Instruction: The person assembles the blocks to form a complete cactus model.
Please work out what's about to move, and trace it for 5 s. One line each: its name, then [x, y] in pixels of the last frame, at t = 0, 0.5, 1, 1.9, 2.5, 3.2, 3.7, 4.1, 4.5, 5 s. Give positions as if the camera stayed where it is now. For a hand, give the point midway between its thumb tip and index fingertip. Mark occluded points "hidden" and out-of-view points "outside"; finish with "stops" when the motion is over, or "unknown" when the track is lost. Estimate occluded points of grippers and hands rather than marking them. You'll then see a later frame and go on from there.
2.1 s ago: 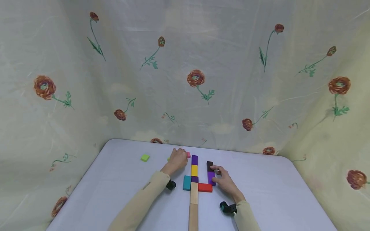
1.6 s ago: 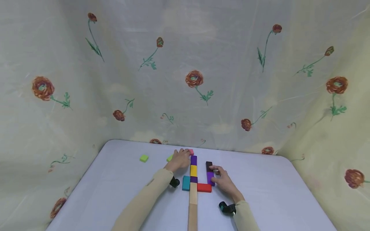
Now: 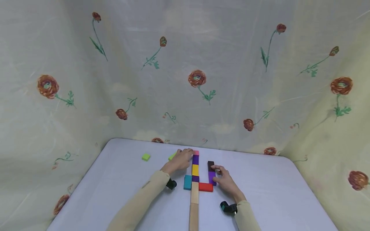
teal rectangular block: [188, 182] [188, 182] [188, 182] [180, 182] [180, 184] [180, 182] [181, 176] [184, 173] stops
left hand: [196, 154] [194, 172] [193, 178] [185, 178] [187, 172] [183, 177] [184, 172] [187, 169] stops

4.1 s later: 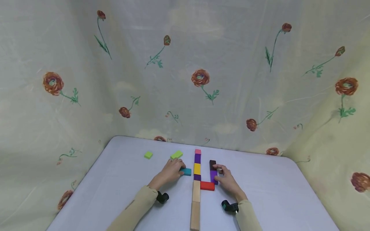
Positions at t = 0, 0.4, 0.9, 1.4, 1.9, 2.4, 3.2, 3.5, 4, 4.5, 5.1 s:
long lime green block: [176, 155] [176, 155] [176, 155] [176, 155] [177, 155] [177, 156] [176, 157] [176, 158] [177, 157] [180, 159] [182, 162]
left hand: [189, 167] [190, 167] [191, 167] [191, 165] [182, 153] [182, 153] [182, 156] [181, 154] [182, 154] [185, 156] [186, 159]

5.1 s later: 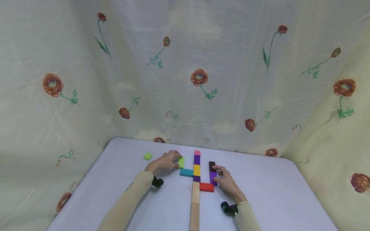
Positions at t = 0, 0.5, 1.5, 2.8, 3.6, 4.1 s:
small lime green square block: [147, 156] [147, 156] [149, 154] [149, 154] [166, 153] [176, 153]
left hand: [185, 159] [185, 159] [158, 148] [155, 151] [172, 150] [180, 150]

